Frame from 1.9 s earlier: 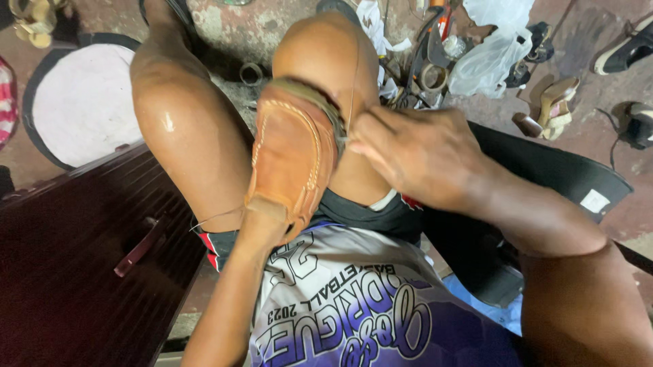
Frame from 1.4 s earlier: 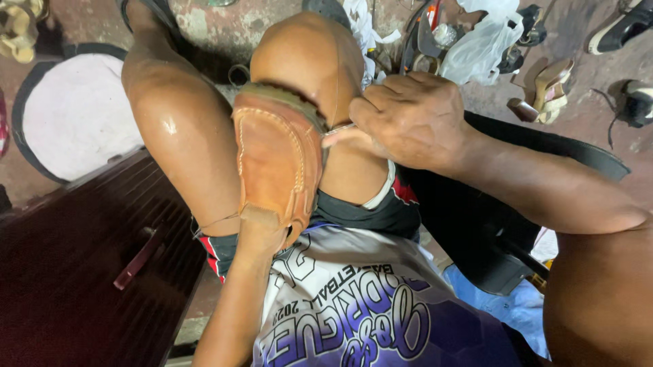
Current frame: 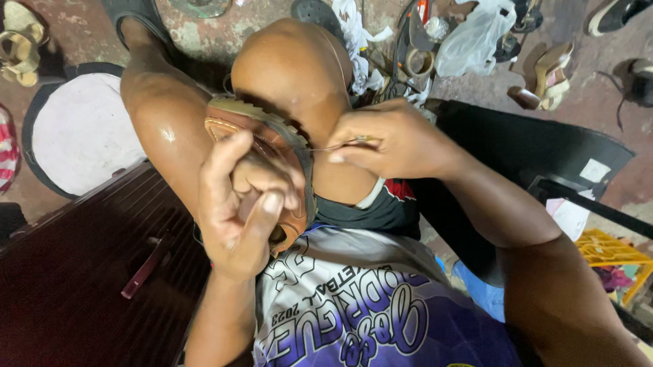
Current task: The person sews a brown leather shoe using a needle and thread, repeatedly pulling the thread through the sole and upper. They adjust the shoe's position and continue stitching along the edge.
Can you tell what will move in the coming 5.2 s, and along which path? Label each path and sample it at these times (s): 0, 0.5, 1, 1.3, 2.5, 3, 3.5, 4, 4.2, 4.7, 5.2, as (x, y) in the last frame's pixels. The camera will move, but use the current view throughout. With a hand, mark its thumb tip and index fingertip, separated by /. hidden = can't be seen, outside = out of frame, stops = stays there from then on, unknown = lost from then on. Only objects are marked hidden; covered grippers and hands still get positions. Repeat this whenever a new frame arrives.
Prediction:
brown leather shoe: (267, 148) (240, 153) (225, 156) (240, 149) (267, 166) (262, 178) (260, 172) (259, 170) (258, 173) (256, 179) (266, 172)
yellow-handled stitching awl: (352, 143) (304, 176) hidden hidden (334, 128) (330, 142) (326, 136) (321, 144) (315, 147) (315, 151) (328, 148)
sewing thread: (316, 150) (222, 222) (312, 176) (315, 174) (186, 247) (262, 175) (325, 115) (305, 131) (292, 139) (291, 144) (291, 129)
left hand: (279, 188)/(251, 131) (328, 175)/(290, 117) (340, 182)/(271, 115) (293, 189)/(250, 152) (127, 257)/(142, 255) (247, 239)/(239, 258) (214, 282)/(201, 283) (279, 212)/(279, 218) (271, 210)/(276, 222) (270, 218)/(274, 229) (265, 214)/(274, 226)
right hand: (336, 161)/(334, 143) (326, 162)/(323, 154) unknown

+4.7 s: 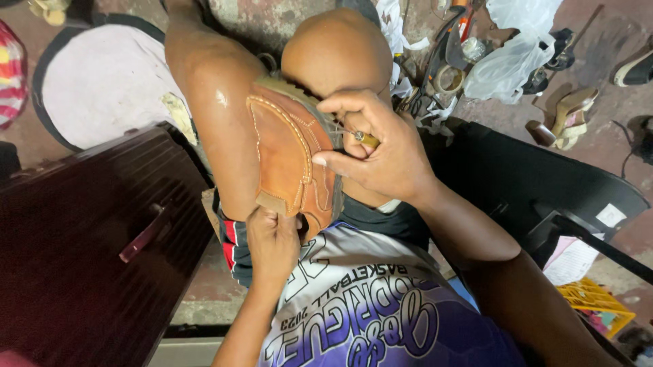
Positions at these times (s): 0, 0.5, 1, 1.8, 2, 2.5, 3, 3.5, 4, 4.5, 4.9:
brown leather shoe: (292, 155) (295, 152) (300, 153) (305, 156) (301, 150) (301, 155) (302, 162) (301, 169) (303, 175) (300, 181) (302, 174)
yellow-handled stitching awl: (365, 139) (385, 138) (410, 138) hidden hidden hidden (355, 138) (349, 132) (353, 140) (351, 143) (369, 135)
sewing thread: (335, 128) (349, 111) (360, 138) (255, 207) (284, 183) (370, 113) hidden hidden hidden hidden (245, 211)
left hand: (292, 198)/(292, 210) (285, 193)/(292, 207) (298, 205)/(299, 189) (303, 225)/(314, 200) (251, 197)/(279, 153) (222, 183)/(271, 127) (223, 184)/(280, 133) (232, 198)/(274, 152) (232, 200)/(260, 154) (252, 217)/(274, 180) (265, 211)/(287, 178)
right hand: (319, 158)/(328, 104) (353, 176)/(361, 86) (365, 145)/(380, 143) (337, 101)/(352, 121) (341, 93)/(350, 118) (422, 89)/(401, 76) (373, 145)/(355, 125) (390, 157)/(360, 128) (389, 141)/(359, 132) (386, 151)/(360, 135) (350, 149)/(354, 131)

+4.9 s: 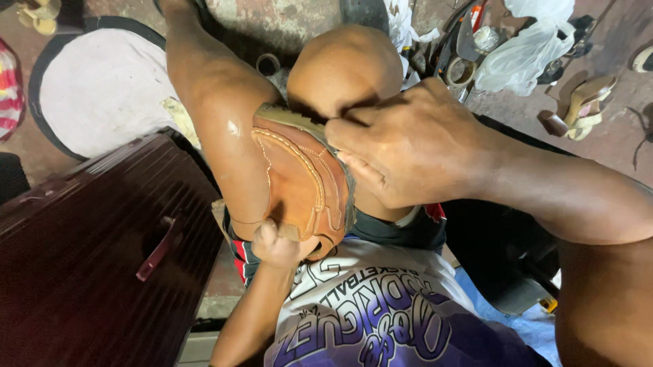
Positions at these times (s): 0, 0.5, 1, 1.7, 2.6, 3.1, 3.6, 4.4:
brown leather shoe: (304, 181) (314, 174) (321, 161) (313, 153) (308, 165) (304, 163) (305, 159) (300, 167)
yellow-handled stitching awl: (371, 146) (396, 136) (412, 125) (413, 153) (376, 166) (371, 165) (372, 164) (424, 140)
sewing thread: (248, 221) (257, 226) (267, 232) (228, 213) (193, 206) (197, 202) (195, 207) (382, 162)
left hand: (267, 221)/(289, 185) (208, 244)/(205, 237) (247, 250)/(242, 247) (305, 205)/(318, 179) (299, 215)/(295, 166) (301, 210)/(297, 168) (304, 196)/(291, 155) (262, 210)/(275, 183)
right hand: (351, 161)/(356, 142) (372, 142)/(374, 132) (383, 136)/(388, 123) (388, 161)/(390, 154) (383, 169)/(383, 162) (377, 171)/(381, 165) (370, 168)/(381, 163) (396, 152)/(447, 143)

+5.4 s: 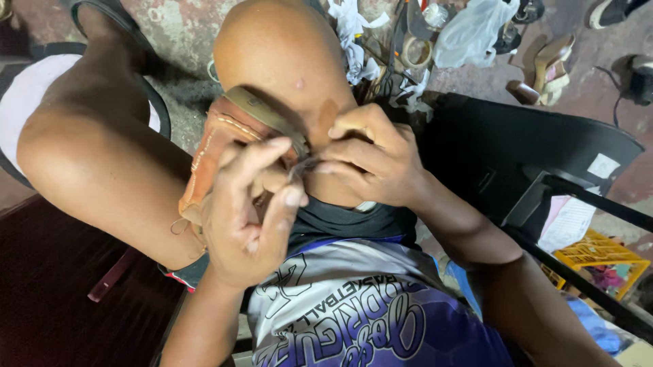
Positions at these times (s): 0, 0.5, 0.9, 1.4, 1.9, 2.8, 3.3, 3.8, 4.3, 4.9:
brown leather shoe: (237, 148) (220, 179) (220, 179) (216, 177) (247, 161) (267, 154) (265, 155) (257, 166) (254, 171) (257, 172)
yellow-handled stitching awl: (308, 163) (367, 169) (353, 177) (336, 186) (349, 148) (355, 136) (355, 135) (344, 157) (322, 156) (382, 156)
sewing thread: (301, 168) (160, 243) (335, 190) (322, 198) (264, 229) (193, 268) (320, 140) (316, 148) (310, 157) (313, 173)
left hand: (292, 183)/(279, 150) (329, 190)/(325, 145) (345, 200)/(315, 152) (321, 205)/(297, 163) (221, 223)/(206, 213) (142, 275)/(148, 273) (241, 225)/(227, 264) (228, 222)/(229, 254) (218, 224)/(226, 254) (246, 226)/(239, 212)
right hand: (320, 165)/(329, 148) (332, 187)/(342, 176) outside (344, 164)/(335, 136) (294, 172)/(307, 113) (308, 153)/(331, 106) (310, 151)/(332, 105) (315, 192)/(314, 95) (280, 187)/(290, 124) (317, 174)/(342, 165)

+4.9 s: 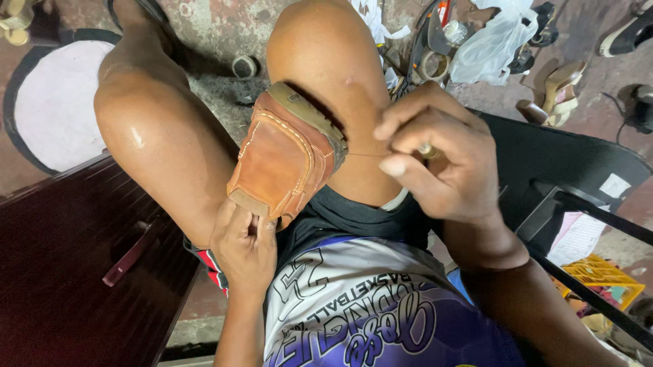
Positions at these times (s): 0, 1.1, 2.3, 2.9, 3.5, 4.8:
brown leather shoe: (286, 158) (299, 157) (295, 186) (289, 187) (292, 189) (296, 196)
yellow-handled stitching awl: (428, 150) (386, 126) (440, 66) (349, 174) stops
sewing thread: (365, 155) hidden (372, 140) (379, 130) stops
left hand: (269, 209)/(264, 195) (232, 216)/(289, 141) (211, 201)/(274, 146) (200, 202)/(269, 151) (207, 208)/(267, 161) (236, 220)/(261, 188)
right hand: (362, 160)/(385, 155) (345, 108)/(357, 111) (433, 89)/(422, 82) (373, 178)/(354, 167) (375, 187)/(358, 162) (379, 177)/(366, 165)

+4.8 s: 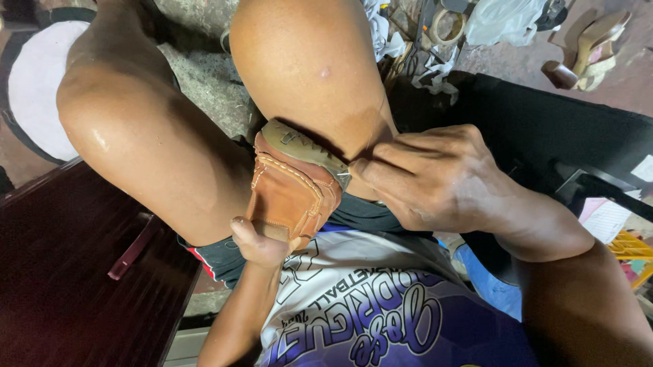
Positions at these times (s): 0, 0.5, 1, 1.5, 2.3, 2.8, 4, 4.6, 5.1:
brown leather shoe: (296, 186) (300, 179) (295, 172) (299, 169) (303, 168) (296, 161) (287, 172) (279, 176) (274, 184)
yellow-handled stitching awl: (348, 171) (349, 171) (401, 154) (422, 147) (360, 158) (357, 155) (346, 161) (373, 134) (414, 138)
sewing thread: (375, 124) (375, 124) (375, 124) (221, 269) (225, 229) (227, 210) (220, 228) (350, 148) (357, 143)
left hand: (234, 215)/(260, 178) (240, 205)/(279, 170) (140, 278)/(112, 284) (235, 270)/(227, 265) (305, 203)/(305, 174) (305, 201)/(305, 162) (297, 212)/(283, 169) (267, 218)/(265, 183) (213, 249)/(203, 236)
right hand: (378, 174)/(362, 163) (358, 166)/(366, 162) (372, 154)/(377, 143) (392, 150)/(386, 135) (382, 165)/(374, 156) (373, 162)/(366, 151) (359, 172)/(364, 161) (358, 155)/(409, 126) (389, 152)/(443, 130)

